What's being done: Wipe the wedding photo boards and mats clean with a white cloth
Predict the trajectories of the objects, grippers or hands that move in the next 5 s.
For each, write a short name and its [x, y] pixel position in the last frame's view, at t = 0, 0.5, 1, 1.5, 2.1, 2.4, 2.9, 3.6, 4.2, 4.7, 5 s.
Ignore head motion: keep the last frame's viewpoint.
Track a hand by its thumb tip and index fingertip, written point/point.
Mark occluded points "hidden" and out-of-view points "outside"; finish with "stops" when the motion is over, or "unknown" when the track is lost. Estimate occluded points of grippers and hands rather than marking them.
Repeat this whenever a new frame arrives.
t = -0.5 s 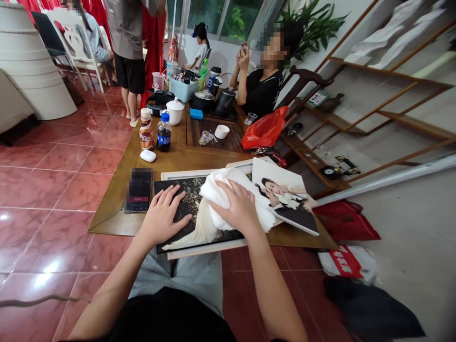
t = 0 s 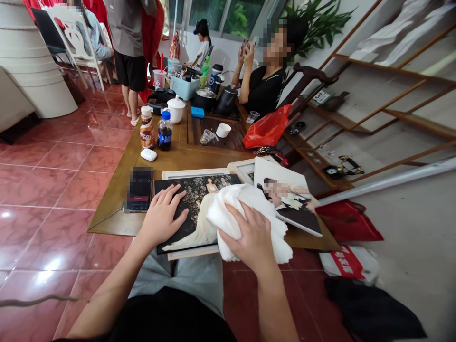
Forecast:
white cloth: [247, 221] [240, 198] [241, 221] [240, 223] [239, 218] [237, 213] [231, 196] [228, 193] [223, 203] [224, 211] [230, 207]
right hand: [221, 224]/[225, 204] [214, 198]/[219, 182] [215, 227]/[218, 205] [214, 228]/[216, 206] [211, 223]/[215, 202] [209, 214]/[213, 196] [206, 197]/[210, 180] [202, 193]/[205, 178] [197, 209]/[197, 192] [198, 218]/[198, 198] [205, 210]/[207, 194]

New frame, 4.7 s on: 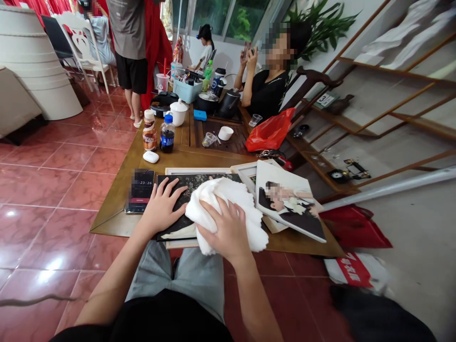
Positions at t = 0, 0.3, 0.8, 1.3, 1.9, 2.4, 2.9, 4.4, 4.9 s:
white cloth: [225, 214] [232, 210] [238, 215] [223, 226] [224, 225] [199, 226] [240, 222] [200, 225] [245, 220]
left hand: [185, 204]/[187, 188] [186, 204]/[187, 188] [186, 204]/[187, 188] [181, 198]/[186, 187] [197, 178]/[187, 175] stops
right hand: [199, 221]/[200, 201] [206, 213]/[208, 196] [214, 215]/[216, 199] [197, 237]/[197, 213] [197, 235]/[199, 213] [171, 242]/[172, 216] [214, 225]/[217, 208] [173, 240]/[175, 213] [220, 220]/[224, 204]

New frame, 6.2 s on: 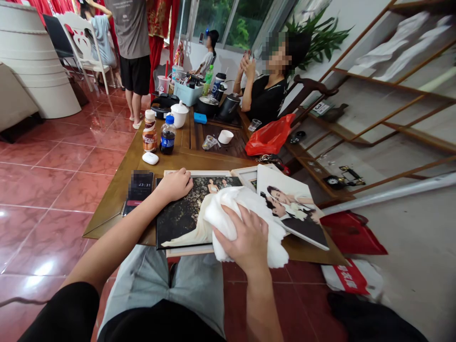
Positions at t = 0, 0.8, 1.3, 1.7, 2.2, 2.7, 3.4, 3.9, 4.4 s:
white cloth: [245, 224] [244, 208] [238, 198] [228, 195] [236, 197] [246, 226] [197, 231] [252, 226] [212, 218]
right hand: [215, 224]/[221, 206] [215, 205]/[222, 189] [213, 194]/[219, 181] [205, 194]/[208, 179] [213, 188]/[219, 178] [219, 224]/[223, 207] [163, 248]/[168, 218] [224, 220]/[231, 206] [183, 222]/[189, 202]

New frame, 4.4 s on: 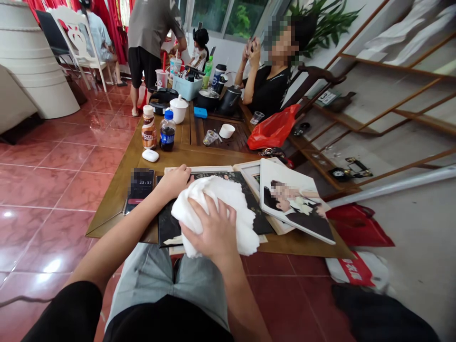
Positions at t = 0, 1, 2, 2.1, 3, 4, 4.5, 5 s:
white cloth: [214, 215] [226, 199] [241, 196] [249, 198] [240, 192] [249, 209] [236, 224] [230, 194]
right hand: [185, 220]/[190, 199] [200, 202]/[204, 185] [215, 192]/[221, 178] [220, 189]/[228, 177] [215, 186]/[222, 173] [222, 206]/[226, 191] [208, 231]/[211, 210] [204, 193]/[209, 178]

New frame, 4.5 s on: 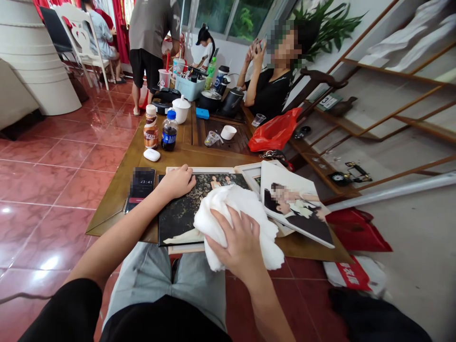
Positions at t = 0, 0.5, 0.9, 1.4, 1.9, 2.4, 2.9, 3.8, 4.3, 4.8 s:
white cloth: [237, 225] [231, 195] [229, 197] [219, 223] [221, 221] [248, 206] [230, 188] [219, 221] [226, 220] [233, 222]
right hand: [208, 232]/[211, 210] [205, 193]/[210, 179] [203, 199]/[207, 183] [187, 232]/[190, 208] [191, 231]/[195, 207] [221, 201]/[226, 187] [206, 188]/[211, 173] [189, 233]/[192, 208] [197, 229]/[200, 206] [204, 223]/[209, 204]

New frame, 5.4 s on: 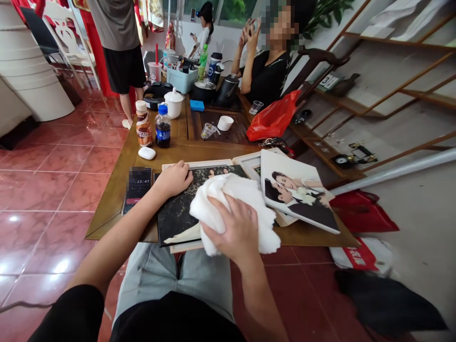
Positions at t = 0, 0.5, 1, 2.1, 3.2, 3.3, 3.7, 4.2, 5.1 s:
white cloth: [234, 212] [241, 205] [245, 188] [249, 203] [253, 209] [254, 209] [226, 205] [250, 195] [232, 181]
right hand: [204, 220]/[207, 198] [208, 209]/[214, 189] [214, 187]/[221, 172] [219, 206]/[223, 188] [219, 212]/[225, 193] [221, 210]/[228, 191] [195, 213]/[200, 191] [219, 192]/[227, 176] [205, 181]/[212, 166]

